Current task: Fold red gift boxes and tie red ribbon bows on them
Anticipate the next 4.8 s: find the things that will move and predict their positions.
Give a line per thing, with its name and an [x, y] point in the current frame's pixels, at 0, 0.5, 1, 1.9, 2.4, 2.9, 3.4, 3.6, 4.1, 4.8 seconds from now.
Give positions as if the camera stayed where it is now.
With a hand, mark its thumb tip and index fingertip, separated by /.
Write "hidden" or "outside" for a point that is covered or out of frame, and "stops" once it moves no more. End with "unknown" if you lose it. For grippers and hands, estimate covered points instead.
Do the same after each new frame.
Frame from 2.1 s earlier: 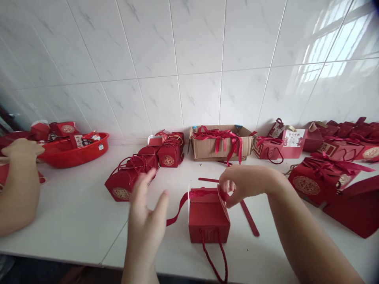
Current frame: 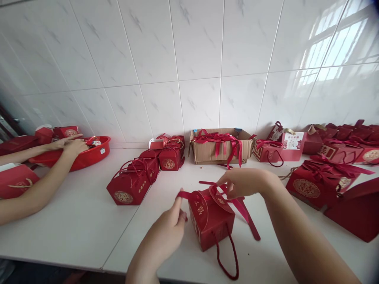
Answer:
red gift box with gold lettering on its lid: [211, 219] [211, 219] [218, 219] [213, 218] [216, 221] [215, 223] [216, 225] [213, 227] [208, 222] [209, 223]
red satin ribbon: [204, 196] [202, 191] [223, 169] [219, 169] [214, 141] [207, 160] [206, 156] [205, 157] [206, 203] [203, 204]
left hand: [187, 212]/[189, 200] [180, 180]/[181, 174] [190, 147]/[192, 145] [201, 128]/[210, 140] [217, 146]/[217, 157] [203, 153]/[212, 162] [201, 151]/[211, 163] [190, 171]/[191, 164] [148, 224]/[144, 229] [199, 208]/[192, 200]

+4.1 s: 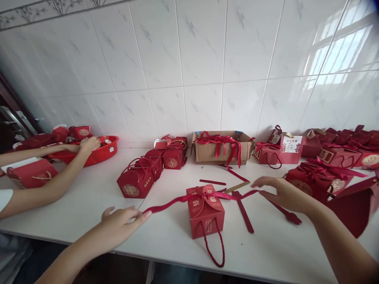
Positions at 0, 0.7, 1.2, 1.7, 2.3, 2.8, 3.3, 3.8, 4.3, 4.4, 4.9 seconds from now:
red gift box with gold lettering on its lid: [205, 213] [207, 213] [206, 211] [210, 216] [204, 198] [222, 227] [219, 236] [213, 233] [213, 235] stops
red satin ribbon: [205, 196] [202, 198] [204, 197] [208, 201] [204, 190] [213, 204] [212, 205] [208, 213] [206, 215] [205, 215] [202, 210]
left hand: [154, 212]/[150, 216] [198, 200]/[192, 194] [189, 194]/[180, 211] [189, 222]/[185, 235] [189, 193]/[194, 190] [202, 213]/[214, 193] [209, 209]/[216, 210] [195, 211]/[194, 217] [204, 219]/[199, 215] [202, 217]/[197, 216] [198, 208]/[193, 215]
right hand: [258, 190]/[252, 187] [210, 193]/[220, 195] [214, 193]/[226, 193] [232, 193]/[240, 207] [224, 184]/[223, 193] [209, 214]/[211, 215] [218, 215]/[217, 212] [227, 213]/[226, 211] [232, 222]/[204, 214] [232, 223]/[202, 217] [234, 227]/[203, 224]

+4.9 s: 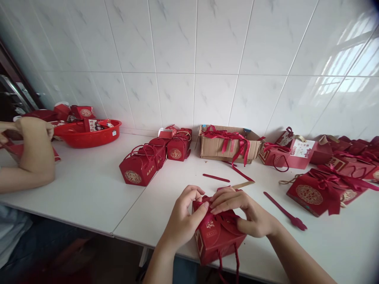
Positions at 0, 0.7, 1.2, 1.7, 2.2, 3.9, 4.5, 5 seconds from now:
red gift box with gold lettering on its lid: [218, 234] [212, 233] [210, 221] [210, 221] [211, 206] [300, 164] stops
red satin ribbon: [208, 205] [206, 203] [208, 205] [208, 205] [214, 188] [292, 159] stops
red gift box with round gold emblem: [137, 169] [137, 169] [137, 169] [137, 169] [137, 169] [202, 161] [203, 167] [205, 167]
red satin ribbon: [241, 173] [241, 173] [241, 173] [241, 173] [241, 173] [241, 173] [237, 160] [280, 119]
left hand: [205, 202]/[199, 209] [201, 196]/[193, 205] [187, 185]/[190, 195] [182, 200]/[185, 204] [177, 191]/[178, 190] [203, 169]/[189, 146] [201, 174]/[194, 153] [203, 177]/[191, 151]
right hand: [243, 226]/[211, 219] [236, 223]/[207, 214] [237, 189]/[223, 181] [224, 230]/[212, 183] [221, 216]/[214, 180] [232, 181]/[237, 173] [235, 169]/[235, 170] [283, 120]/[276, 118]

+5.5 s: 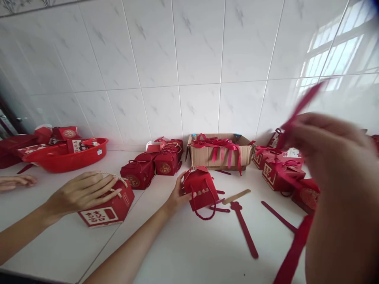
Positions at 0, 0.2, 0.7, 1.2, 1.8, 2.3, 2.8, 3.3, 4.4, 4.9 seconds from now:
red gift box with round gold emblem: [191, 179] [189, 177] [205, 190] [206, 201] [205, 204] [203, 200] [204, 202] [203, 204] [198, 217] [199, 217]
red satin ribbon: [249, 176] [242, 207] [247, 212] [249, 216] [248, 217] [245, 218] [243, 216] [247, 219] [243, 218] [243, 219]

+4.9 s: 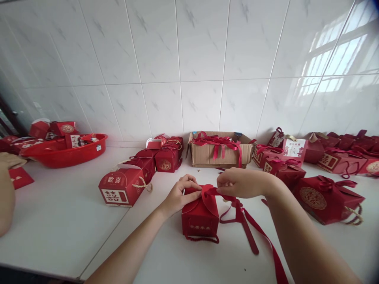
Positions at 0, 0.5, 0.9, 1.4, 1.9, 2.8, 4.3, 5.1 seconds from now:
red satin ribbon: [248, 215] [247, 215] [229, 224] [227, 222] [228, 219] [214, 185] [195, 220] [204, 190]
left hand: [202, 193]/[204, 194] [201, 191]/[202, 195] [192, 181]/[193, 184] [189, 178]/[191, 181] [198, 187]/[196, 183] [192, 183]/[190, 187] [182, 186]/[181, 191] [177, 190]/[171, 192]
right hand: [218, 191]/[230, 198] [218, 195]/[227, 199] [201, 183]/[197, 182] [196, 184]/[195, 188] [201, 173]/[201, 178] [272, 121]/[263, 118] [190, 190]/[191, 189] [212, 199]/[221, 193]

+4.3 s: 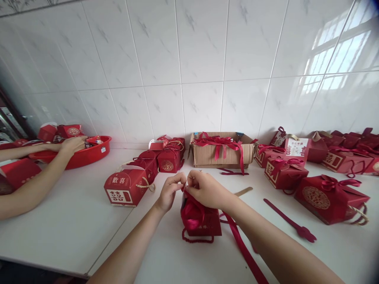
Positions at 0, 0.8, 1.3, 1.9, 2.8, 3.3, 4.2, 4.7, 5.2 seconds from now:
red gift box with round gold emblem: [201, 215] [199, 207] [196, 203] [196, 203] [196, 197] [202, 202] [210, 209] [212, 210] [213, 210]
red satin ribbon: [197, 219] [206, 190] [199, 186] [199, 184] [206, 175] [212, 180] [219, 180] [222, 179] [224, 178]
left hand: [184, 186]/[183, 191] [179, 190]/[174, 192] [185, 176]/[182, 187] unknown
right hand: [191, 190]/[193, 189] [214, 199]/[222, 193] [211, 201]/[209, 186] [225, 195]/[221, 188] [231, 151]/[238, 163] [237, 130]/[230, 144] [228, 140]/[236, 141] [239, 134]/[237, 139] [241, 131]/[236, 138]

